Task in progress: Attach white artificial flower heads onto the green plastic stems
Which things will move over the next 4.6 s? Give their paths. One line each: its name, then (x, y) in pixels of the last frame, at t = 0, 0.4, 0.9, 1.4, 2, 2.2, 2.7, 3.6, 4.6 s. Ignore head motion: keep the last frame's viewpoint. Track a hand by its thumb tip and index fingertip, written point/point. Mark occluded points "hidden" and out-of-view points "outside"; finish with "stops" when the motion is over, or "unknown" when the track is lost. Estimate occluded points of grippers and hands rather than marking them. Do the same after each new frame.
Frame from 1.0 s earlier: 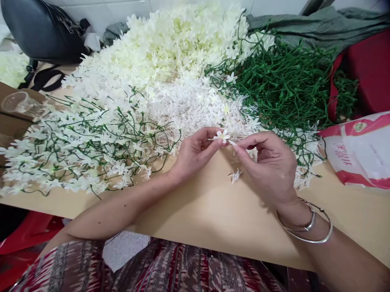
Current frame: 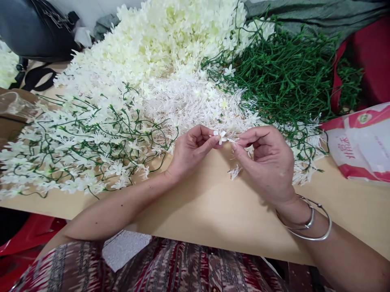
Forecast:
white flower head: (221, 137) (222, 138) (218, 133) (221, 136) (229, 140) (231, 140) (236, 138) (236, 141) (226, 157)
left hand: (227, 138)/(215, 139) (229, 138)/(209, 142) (227, 136)/(214, 130) (225, 136)/(221, 136) (229, 142)/(231, 139) (227, 144)/(236, 138) (235, 151)/(239, 141) (206, 155)/(205, 154) (211, 146)/(207, 143)
right hand: (231, 144)/(240, 140) (234, 141)/(242, 137) (231, 143)/(234, 138) (230, 143)/(236, 138) (230, 141)/(234, 137) (230, 143)/(234, 137) (230, 142)/(233, 133) (232, 144)/(240, 145) (223, 157)/(227, 159)

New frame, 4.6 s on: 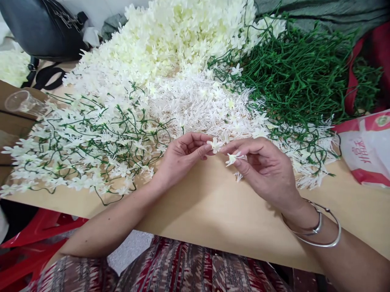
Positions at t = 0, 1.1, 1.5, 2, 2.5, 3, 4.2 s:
white flower head: (233, 158) (282, 119) (294, 111) (287, 113) (275, 116) (271, 118) (280, 117)
white flower head: (215, 145) (213, 164) stops
white flower head with yellow centre: hidden hidden hidden hidden hidden (240, 93) (246, 109)
left hand: (217, 146)/(213, 143) (220, 136)/(226, 131) (224, 119)/(225, 120) (241, 97)/(245, 98) (223, 98)/(224, 97) (231, 94)/(228, 97) (246, 113)/(241, 113)
right hand: (230, 158)/(234, 160) (274, 122)/(282, 123) (288, 112)/(296, 114) (281, 115)/(287, 116) (271, 120)/(276, 121) (268, 122)/(272, 122) (274, 119)/(281, 122)

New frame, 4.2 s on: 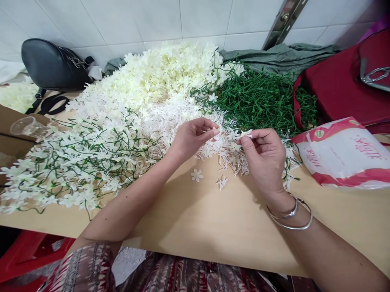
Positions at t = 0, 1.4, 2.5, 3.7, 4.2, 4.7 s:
white flower head: (246, 135) (237, 140) (241, 136) (235, 140) (226, 150) (225, 152)
white flower head with yellow centre: (219, 129) (218, 135) (211, 180) stops
forked green plastic stem: hidden hidden hidden (217, 140) (212, 160) (213, 161)
left hand: (221, 132)/(218, 132) (231, 133)/(211, 138) (215, 112)/(216, 116) (223, 145)/(216, 140) (223, 150)/(218, 149) (222, 153)/(218, 152)
right hand: (241, 136)/(248, 138) (235, 140)/(241, 142) (239, 138)/(242, 139) (232, 142)/(239, 143) (224, 151)/(228, 152) (222, 153)/(225, 153)

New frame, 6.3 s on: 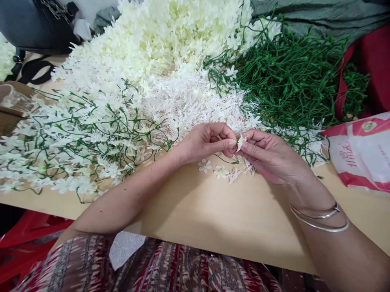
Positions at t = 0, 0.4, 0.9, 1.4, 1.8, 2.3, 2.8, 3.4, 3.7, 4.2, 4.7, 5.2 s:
white flower head: (240, 143) (237, 143) (244, 135) (208, 201) (206, 205) stops
white flower head: (205, 165) (205, 165) (205, 165) (205, 163) (206, 161) (212, 149) (216, 150) (223, 151) (228, 150) (225, 151) (221, 154) (230, 150)
forked green plastic stem: (226, 159) (224, 159) (226, 155) (189, 205) (189, 191) stops
white plastic stamen piece: hidden hidden hidden hidden (245, 138) (239, 142) (225, 153) hidden hidden hidden hidden hidden
left hand: (245, 147)/(234, 146) (238, 148)/(232, 147) (240, 140)/(234, 139) (207, 192)/(206, 196) (208, 168)/(210, 162) (218, 147)/(213, 149) (219, 148)/(216, 145) (227, 154)/(224, 150) (231, 155)/(228, 151) (229, 154)/(222, 151) (230, 156)/(224, 155) (228, 156)/(225, 153)
right hand: (237, 144)/(240, 146) (234, 145)/(238, 148) (237, 145)/(243, 140) (231, 163)/(236, 169) (243, 137)/(245, 140) (239, 140)/(247, 142) (225, 152)/(237, 151) (228, 156)/(231, 160) (230, 160)/(228, 168) (230, 157)/(232, 166) (227, 157)/(229, 160) (230, 151)/(235, 154)

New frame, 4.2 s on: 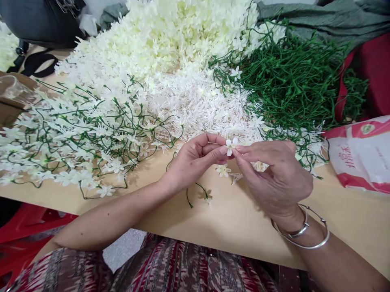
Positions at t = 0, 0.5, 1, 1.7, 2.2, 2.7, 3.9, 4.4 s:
white flower head: (209, 200) (209, 200) (209, 200) (209, 200) (209, 200) (209, 200) (228, 179) (225, 182)
white flower head: (232, 146) (228, 149) (236, 146) (220, 156) (220, 157) (224, 152) (235, 152) (222, 161)
forked green plastic stem: (194, 187) (194, 187) (194, 187) (194, 187) (194, 187) (194, 187) (211, 169) (210, 176)
thin curved green plastic stem: hidden hidden hidden hidden hidden (208, 99) (203, 122) (203, 122)
left hand: (236, 150)/(227, 147) (236, 152)/(228, 152) (234, 152)/(229, 150) (226, 109)/(231, 110) (245, 98)/(248, 102) (199, 104)/(201, 105) (216, 162)/(213, 161) (220, 166)/(215, 165)
right hand: (235, 154)/(237, 162) (231, 154)/(235, 157) (234, 148)/(240, 151) (222, 157)/(225, 163) (221, 157)/(221, 162) (224, 155)/(224, 156) (231, 152)/(234, 148) (218, 163)/(223, 162)

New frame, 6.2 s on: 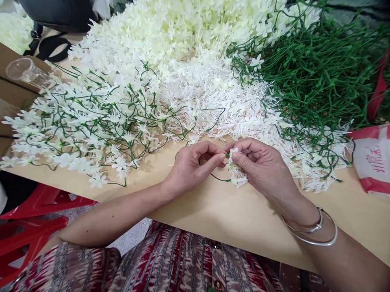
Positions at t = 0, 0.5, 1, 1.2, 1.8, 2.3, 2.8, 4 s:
thin curved green plastic stem: (218, 113) (218, 113) (218, 113) (218, 113) (218, 113) (241, 111) (242, 168) (207, 164)
green sprig with white flowers: (188, 153) (188, 153) (188, 153) (188, 153) (188, 153) (188, 153) (188, 153) (160, 145)
left hand: (234, 157)/(224, 159) (229, 154)/(224, 160) (203, 139)/(201, 119) (210, 138)/(216, 112) (168, 135)/(169, 109) (161, 158)/(168, 145) (169, 161)/(177, 153) (153, 155)/(165, 150)
right hand: (226, 155)/(232, 156) (225, 152)/(230, 158) (251, 141)/(245, 137) (244, 144)/(241, 142) (227, 144)/(218, 144) (244, 125)/(235, 130) (248, 183)/(242, 184) (215, 174)/(210, 175)

